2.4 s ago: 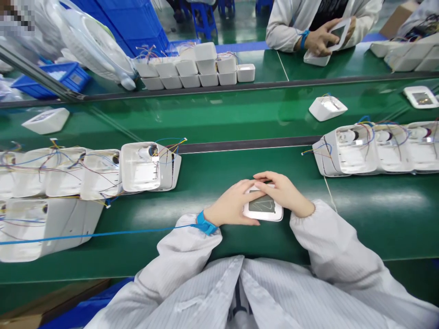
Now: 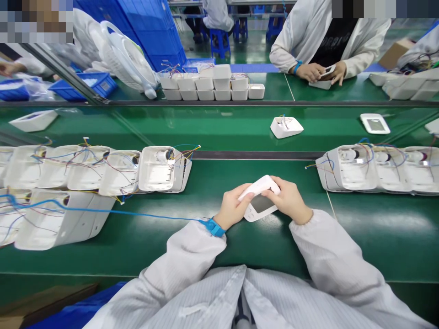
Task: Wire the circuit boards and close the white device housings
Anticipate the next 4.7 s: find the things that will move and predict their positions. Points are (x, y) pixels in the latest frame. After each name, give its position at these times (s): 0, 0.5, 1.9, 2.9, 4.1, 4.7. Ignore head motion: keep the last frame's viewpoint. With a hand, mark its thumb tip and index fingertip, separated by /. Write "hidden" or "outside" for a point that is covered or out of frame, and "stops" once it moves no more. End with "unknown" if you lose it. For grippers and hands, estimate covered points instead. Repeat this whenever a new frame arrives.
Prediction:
white housing base with wires: (259, 186) (259, 186) (255, 193) (272, 171) (264, 120) (264, 120)
white display cover with circuit board: (261, 204) (259, 202) (260, 202) (273, 169) (265, 115) (265, 115)
white housing base with wires: (286, 127) (286, 127) (286, 127) (286, 127) (228, 129) (265, 215)
white display cover with circuit board: (375, 123) (375, 123) (375, 123) (375, 123) (375, 123) (300, 117)
left hand: (252, 192)/(255, 186) (253, 193)/(255, 185) (262, 206)/(249, 183) (255, 192)/(253, 179) (218, 136)/(221, 141) (248, 190)/(251, 191)
right hand: (261, 190)/(263, 182) (263, 189)/(263, 179) (260, 202)/(255, 186) (288, 166)/(283, 167) (276, 154)/(272, 154) (272, 136)/(276, 132)

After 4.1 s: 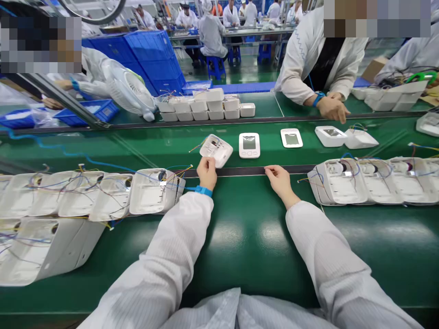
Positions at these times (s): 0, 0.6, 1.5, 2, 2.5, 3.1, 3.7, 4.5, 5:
white housing base with wires: (216, 150) (251, 239) stops
white display cover with circuit board: (292, 138) (280, 139) (260, 170) (156, 256) hidden (199, 243) (213, 236) (220, 230) (222, 228)
left hand: (210, 155)/(213, 159) (240, 208)/(244, 208) (244, 210)/(248, 207) (233, 214)/(233, 189) (226, 212)/(246, 199) (240, 220)/(247, 204) (242, 223)/(249, 205) (246, 228)/(248, 208) (246, 226)/(251, 211)
right hand: (267, 169)/(264, 169) (263, 151)/(267, 146) (281, 174)/(288, 162) (269, 197)/(274, 205) (254, 212)/(253, 212) (255, 205)/(254, 206) (256, 205)/(260, 209) (250, 212)/(252, 215) (251, 211)/(253, 214)

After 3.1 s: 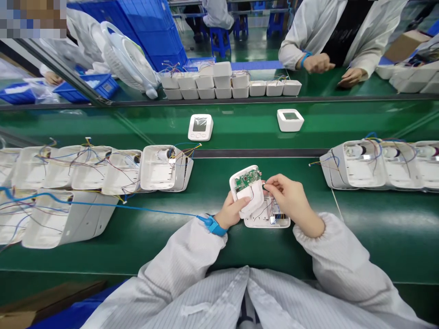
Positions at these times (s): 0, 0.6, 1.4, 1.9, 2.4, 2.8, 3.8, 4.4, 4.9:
white display cover with circuit board: (247, 190) (250, 191) (252, 191) (254, 190) (257, 196) (257, 197) (258, 185) (252, 190) (246, 187)
left hand: (252, 197)/(258, 184) (255, 200)/(260, 184) (257, 205)/(258, 188) (258, 204)/(261, 191) (259, 210)/(262, 200) (257, 207)/(261, 198) (265, 209)/(257, 173) (257, 216)/(255, 179) (249, 213)/(250, 179)
right hand: (267, 184)/(266, 186) (267, 185)/(270, 190) (261, 191)/(263, 194) (263, 190)/(265, 193) (264, 196)/(262, 179) (263, 194)/(262, 177) (262, 195)/(256, 196) (266, 196)/(263, 198) (256, 193)/(261, 196)

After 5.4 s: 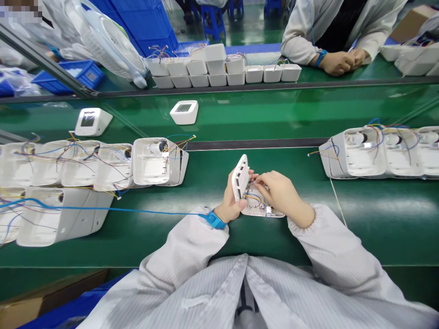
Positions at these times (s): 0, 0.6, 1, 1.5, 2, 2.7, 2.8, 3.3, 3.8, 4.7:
white display cover with circuit board: (240, 178) (243, 179) (247, 180) (247, 179) (250, 180) (251, 180) (251, 180) (252, 180) (251, 180) (258, 187)
left hand: (245, 204)/(245, 169) (246, 204)/(248, 171) (249, 203)/(253, 174) (248, 200)/(254, 175) (251, 201)/(256, 175) (253, 202)/(254, 171) (252, 201)/(255, 172) (256, 204)/(253, 169) (256, 204)/(253, 169) (263, 212)/(258, 171)
right hand: (256, 184)/(258, 186) (255, 184)/(256, 185) (258, 185)/(256, 189) (258, 185)/(256, 189) (257, 184)/(259, 190) (256, 187)/(259, 190) (258, 188)/(257, 188) (268, 183)/(267, 184) (261, 215)/(262, 206) (263, 189)/(260, 192)

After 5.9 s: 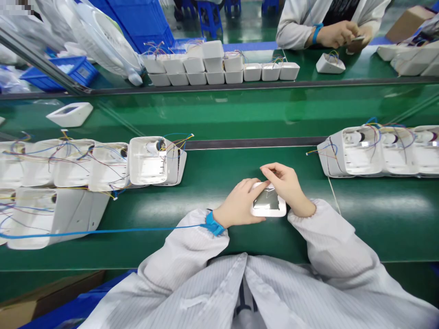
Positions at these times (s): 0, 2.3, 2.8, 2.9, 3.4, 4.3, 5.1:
white housing base with wires: (268, 212) (233, 192) (230, 183) (221, 172) (222, 190) (244, 179) (264, 158)
white display cover with circuit board: (268, 200) (236, 210) (231, 181) (227, 193) (224, 201) (247, 191) (265, 154)
left hand: (267, 222)/(270, 183) (255, 182)/(254, 177) (236, 169)/(237, 162) (244, 176)/(235, 158) (257, 193)/(239, 166) (255, 187)/(239, 167) (254, 189)/(251, 169)

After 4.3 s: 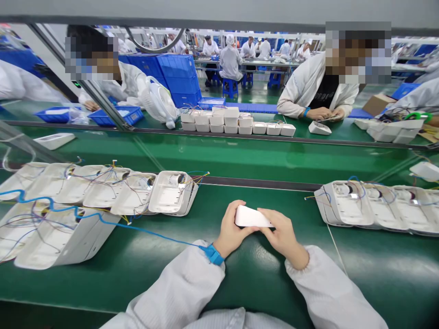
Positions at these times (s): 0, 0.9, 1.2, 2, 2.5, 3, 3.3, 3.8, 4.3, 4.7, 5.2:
white housing base with wires: (252, 217) (268, 200) (260, 158) stops
white display cover with circuit board: (254, 227) (268, 196) (260, 155) stops
left hand: (258, 226)/(245, 205) (257, 228)/(255, 208) (263, 233)/(259, 213) unknown
right hand: (260, 224)/(256, 210) (284, 193)/(281, 197) (274, 191)/(279, 184) (260, 198)/(261, 197) (262, 196)/(259, 199) stops

